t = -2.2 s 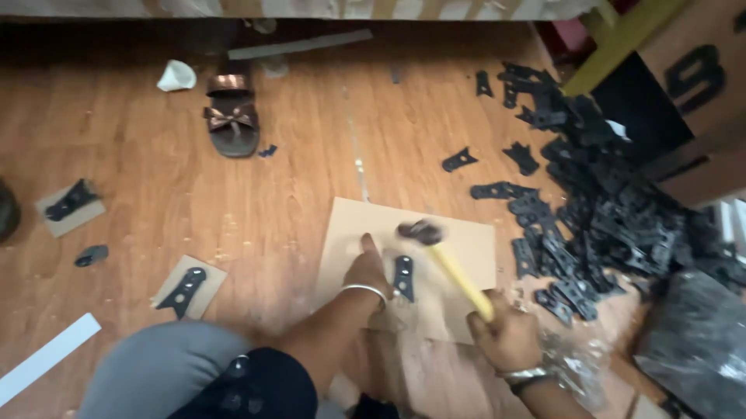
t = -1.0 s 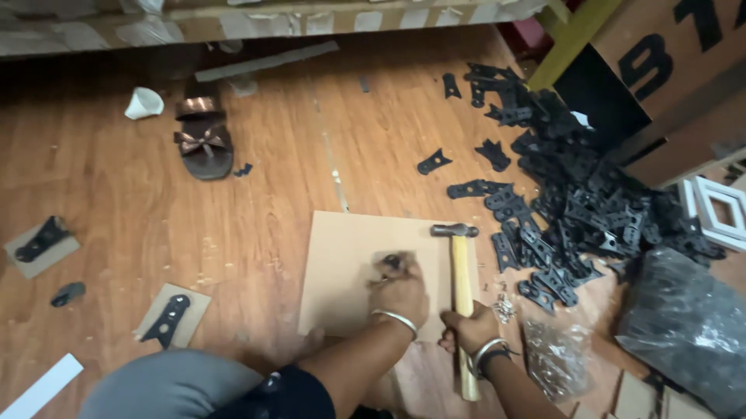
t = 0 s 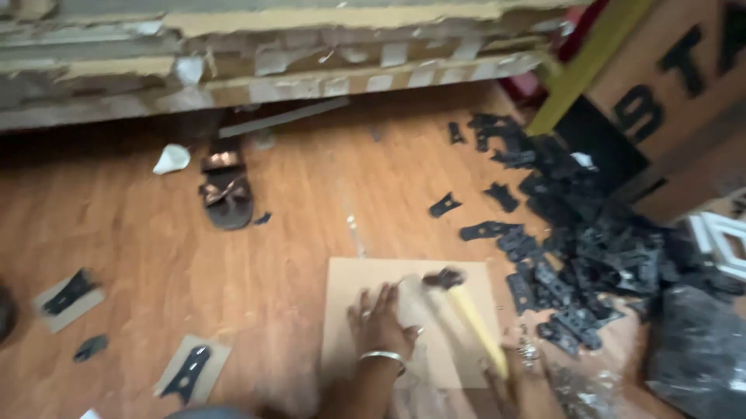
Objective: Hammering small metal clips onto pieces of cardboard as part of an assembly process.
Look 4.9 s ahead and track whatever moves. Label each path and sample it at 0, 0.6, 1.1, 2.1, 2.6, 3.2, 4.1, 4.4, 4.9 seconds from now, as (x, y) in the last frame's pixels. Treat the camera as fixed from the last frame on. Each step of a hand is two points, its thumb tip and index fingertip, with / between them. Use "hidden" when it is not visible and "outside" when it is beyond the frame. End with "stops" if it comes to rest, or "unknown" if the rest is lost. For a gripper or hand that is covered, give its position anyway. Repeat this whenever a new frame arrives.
wooden-handled hammer: (472, 320) (465, 338) (495, 310) (496, 355) (489, 365) stops
cardboard piece with black clip attached: (414, 300) (415, 310) (418, 310) (404, 298) (299, 360) outside stops
black metal clip: hidden hidden hidden hidden hidden hidden (519, 296) (519, 298) (503, 306)
left hand: (419, 328)/(394, 283) (419, 338)/(394, 290) (417, 338)/(391, 289) (405, 331)/(385, 286) (379, 302)/(357, 283) (374, 289)/(333, 262) (387, 348)/(371, 323) (405, 379)/(400, 318) (405, 372)/(400, 318)
right hand: (488, 362)/(498, 344) (481, 363)/(496, 359) (483, 344)/(499, 336) (498, 361)/(509, 369) (719, 400)/(732, 398) outside (511, 313)/(520, 311) (520, 305)/(524, 308) (503, 318)/(521, 322)

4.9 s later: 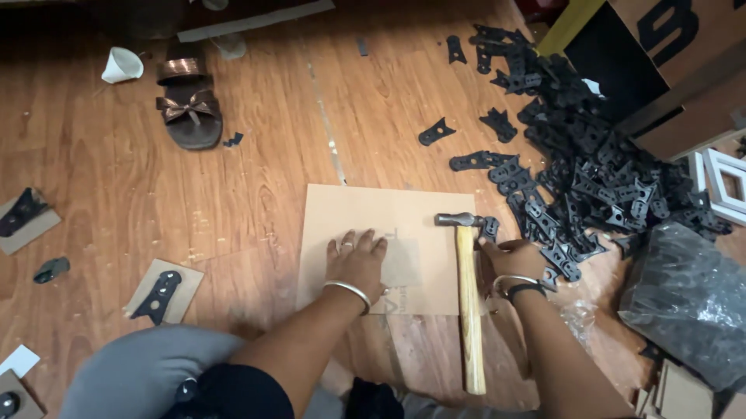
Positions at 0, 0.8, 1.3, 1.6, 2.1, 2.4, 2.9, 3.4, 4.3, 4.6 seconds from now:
black metal clip: (490, 230) (398, 267) stops
left hand: (385, 290)/(383, 239) (379, 288)/(381, 240) (370, 259)/(372, 248) (373, 258)/(374, 256) (370, 256)/(376, 252) (375, 262)/(378, 250) (394, 271)/(377, 247) stops
right hand: (488, 242)/(505, 246) (412, 275)/(414, 275) (409, 274)/(414, 275) stops

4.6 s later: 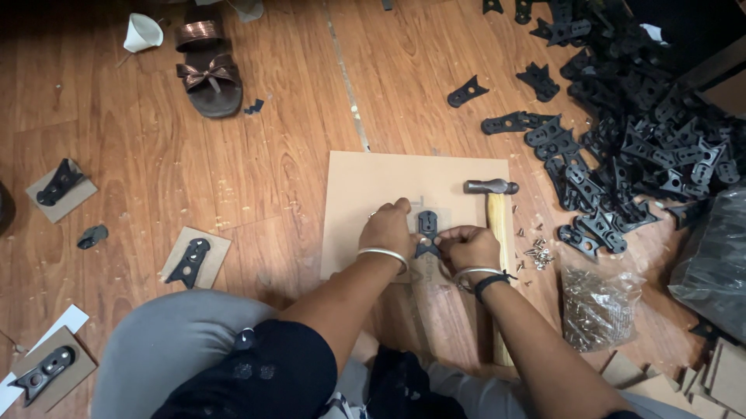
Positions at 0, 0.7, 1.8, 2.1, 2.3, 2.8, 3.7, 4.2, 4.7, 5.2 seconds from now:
left hand: (421, 239)/(405, 211) (424, 238)/(402, 210) (433, 248)/(372, 186) (436, 248)/(373, 186) (433, 244)/(371, 185) (431, 247)/(371, 184) (429, 241)/(370, 184) stops
right hand: (439, 241)/(440, 241) (438, 241)/(441, 240) (542, 237)/(548, 237) (480, 228)/(478, 228) (451, 218)/(459, 224) (445, 214)/(458, 222) (444, 215)/(445, 214) (445, 209)/(444, 212) (443, 214)/(446, 213) (440, 214)/(441, 212)

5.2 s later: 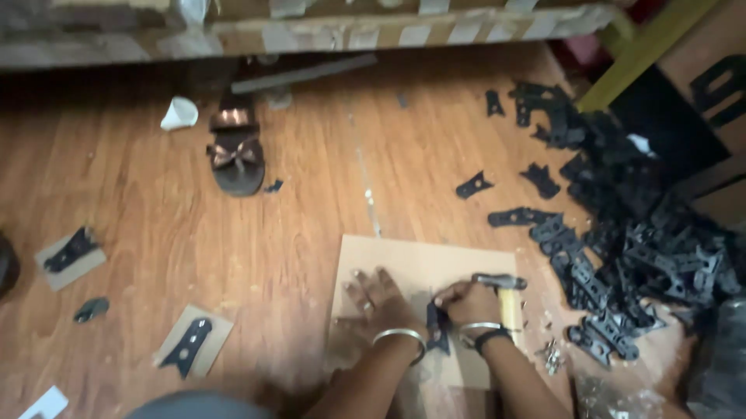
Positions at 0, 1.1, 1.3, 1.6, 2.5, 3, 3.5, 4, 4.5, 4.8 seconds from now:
wooden-handled hammer: (511, 314) (511, 314) (511, 314) (511, 314) (511, 314) (511, 314) (543, 368) (530, 364) stops
left hand: (433, 328)/(376, 262) (441, 338)/(378, 264) (443, 340)/(378, 265) (443, 341)/(378, 266) (445, 344)/(380, 267) (446, 344)/(380, 269) (436, 338)/(390, 276) (438, 332)/(404, 300) stops
right hand: (442, 299)/(443, 296) (489, 361)/(534, 340) (452, 357)/(467, 349) (449, 358)/(457, 358) (444, 359)/(459, 365) (506, 343)/(533, 341) (515, 375)/(541, 387) (451, 355)/(459, 347) (456, 356)/(456, 351) (457, 355)/(457, 352)

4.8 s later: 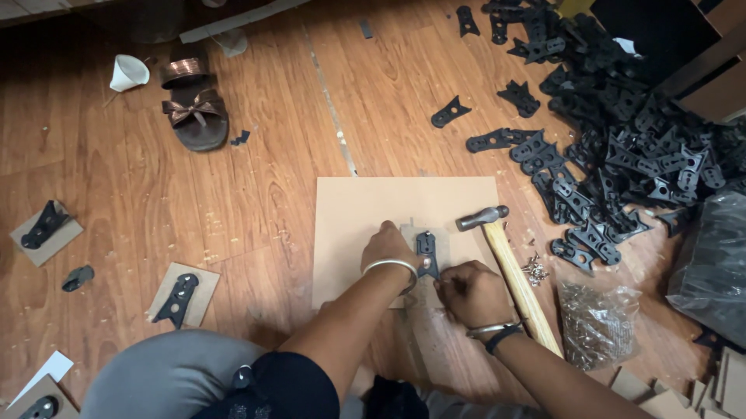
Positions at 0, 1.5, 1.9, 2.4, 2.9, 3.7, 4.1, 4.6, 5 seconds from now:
wooden-handled hammer: (515, 280) (488, 265) (490, 257) (475, 261) (560, 215) (467, 207) (463, 228) stops
right hand: (445, 281)/(445, 278) (535, 316)/(528, 325) (539, 295)/(534, 291) (515, 307)/(516, 291) (573, 294)/(560, 295) (488, 244)/(479, 266) (522, 234)/(520, 231) (533, 227)/(534, 221) (531, 223)/(527, 217)

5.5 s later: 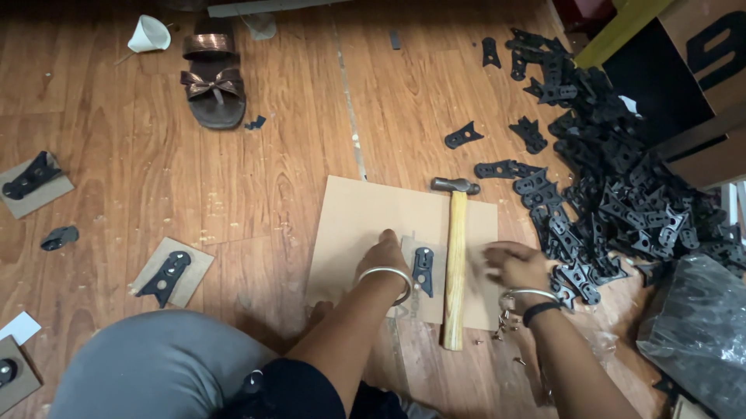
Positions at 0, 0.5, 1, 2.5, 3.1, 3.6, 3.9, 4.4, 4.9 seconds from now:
wooden-handled hammer: (456, 258) (456, 258) (456, 258) (483, 300) (531, 281) (486, 265) (485, 259) (498, 244) (502, 255)
small cardboard piece: (423, 267) (423, 267) (423, 267) (423, 267) (423, 267) (432, 263) (426, 256) (444, 248) (440, 241)
black metal clip: (423, 270) (422, 270) (422, 269) (413, 275) (422, 265) (429, 261) (422, 252) hidden hidden
left hand: (406, 273)/(388, 243) (397, 265)/(385, 241) (402, 271)/(386, 241) (410, 292)/(383, 251) (411, 292)/(385, 248) (451, 290)/(408, 238) (443, 271)/(416, 238) (425, 251)/(401, 213) (444, 270)/(419, 213)
right hand: (487, 253)/(484, 251) (430, 263)/(432, 267) (427, 259)/(431, 267) (506, 344)/(508, 325) (521, 330)/(532, 303) (471, 273)/(465, 287) (459, 270)/(463, 284) (480, 274)/(489, 277) (516, 315)/(533, 312)

